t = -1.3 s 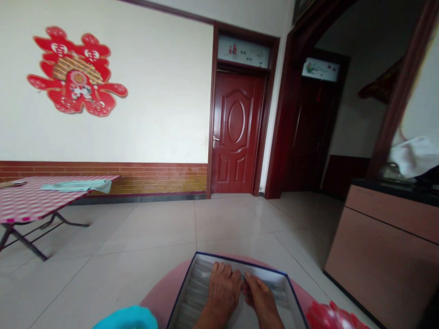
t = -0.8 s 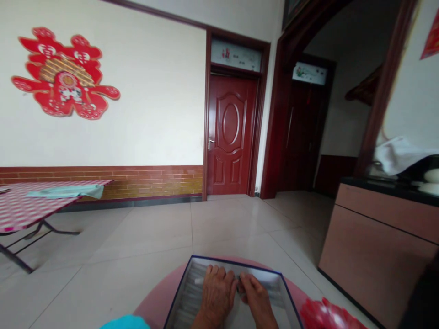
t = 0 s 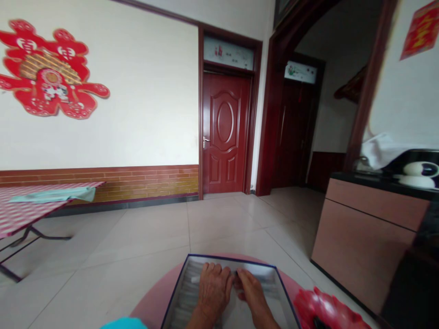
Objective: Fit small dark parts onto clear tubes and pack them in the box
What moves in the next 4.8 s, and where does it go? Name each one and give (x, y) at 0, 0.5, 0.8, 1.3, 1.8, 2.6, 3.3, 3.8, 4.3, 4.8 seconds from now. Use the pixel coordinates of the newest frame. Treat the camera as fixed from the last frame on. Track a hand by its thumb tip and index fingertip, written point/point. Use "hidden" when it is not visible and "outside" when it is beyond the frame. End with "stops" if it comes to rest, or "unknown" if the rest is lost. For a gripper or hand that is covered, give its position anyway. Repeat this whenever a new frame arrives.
clear tube with dark tip: (218, 277) (217, 278) (218, 277) (214, 281) (216, 280) (228, 280) (222, 278) (235, 271) (243, 278) (248, 280)
left hand: (229, 274)/(229, 277) (230, 274)/(230, 277) (229, 275)/(230, 277) (229, 276)/(228, 279) (231, 277)/(230, 278) (244, 282)/(245, 282) (236, 279)/(240, 273) (231, 275)/(233, 278) (224, 275)/(227, 266) (233, 282)/(234, 282)
right hand: (239, 269)/(234, 273) (238, 268)/(235, 277) (239, 268)/(235, 275) (235, 290)/(238, 298) (247, 314)/(239, 313) unknown

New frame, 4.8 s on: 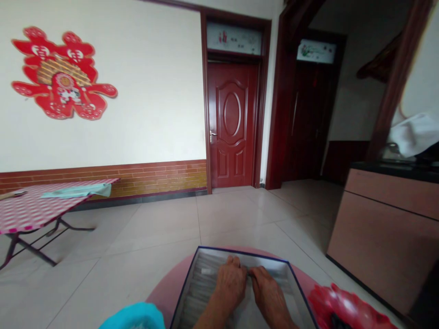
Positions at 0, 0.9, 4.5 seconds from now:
left hand: (243, 275)/(245, 275) (261, 265)/(266, 265) (199, 284)/(201, 294)
right hand: (255, 276)/(247, 277) (247, 272)/(234, 269) (244, 283)/(248, 293)

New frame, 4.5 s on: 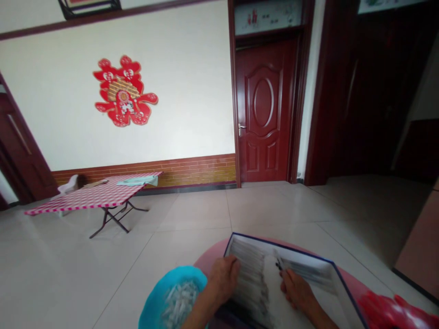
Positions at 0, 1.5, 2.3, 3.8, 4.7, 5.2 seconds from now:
left hand: (237, 262)/(239, 271) (249, 259)/(253, 260) (255, 257)/(261, 254) (262, 245)/(262, 244) (260, 238)/(260, 234) (270, 250)/(272, 245)
right hand: (279, 273)/(284, 282) (285, 282)/(277, 275) (304, 278)/(293, 270) (297, 277)/(289, 263) (287, 266)/(280, 268) (286, 271)/(282, 263)

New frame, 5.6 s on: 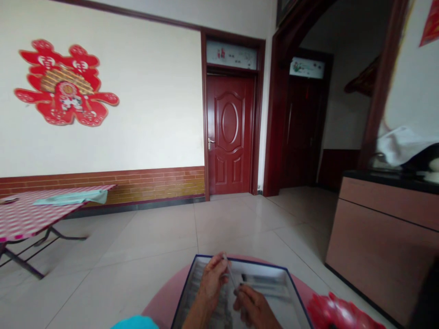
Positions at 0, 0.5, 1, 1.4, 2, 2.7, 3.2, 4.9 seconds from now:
clear plastic tube: (231, 274) (233, 286) (228, 281) (225, 277) (228, 276) hidden hidden hidden
left hand: (228, 263)/(229, 258) (231, 264)/(234, 269) unknown
right hand: (240, 291)/(235, 300) (239, 297)/(233, 305) (238, 306)/(240, 313) (240, 293)/(241, 303) (241, 294)/(245, 307) (249, 297)/(242, 299) (246, 306)/(239, 297) (229, 300)/(223, 287)

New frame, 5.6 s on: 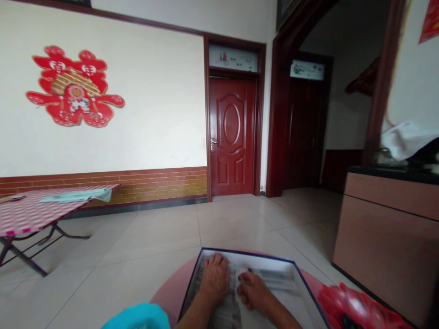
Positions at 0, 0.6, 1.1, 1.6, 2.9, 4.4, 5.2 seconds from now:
clear tube with dark tip: hidden hidden hidden (268, 276) (267, 280) (257, 267) (256, 270)
left hand: (228, 269)/(229, 265) (236, 268)/(236, 270) (220, 268)/(223, 272) (190, 275)/(188, 284) (243, 260)/(249, 251) (251, 253)/(253, 259) (250, 255)/(251, 263)
right hand: (242, 287)/(236, 280) (240, 277)/(239, 267) (246, 284)/(237, 267) (274, 288)/(261, 272) (262, 280)/(254, 276) (255, 260)/(249, 267) (252, 263)/(251, 266)

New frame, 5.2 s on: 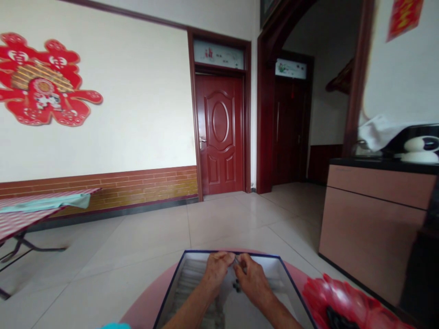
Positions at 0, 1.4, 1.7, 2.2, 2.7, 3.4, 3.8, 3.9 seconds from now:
clear tube with dark tip: (241, 269) (239, 268) (239, 267) (240, 269) (241, 268) (246, 278) stops
right hand: (237, 261)/(236, 265) (236, 261)/(236, 268) (237, 259)/(231, 260) (238, 261)/(234, 265) (240, 260)/(234, 261) (243, 252)/(238, 248) stops

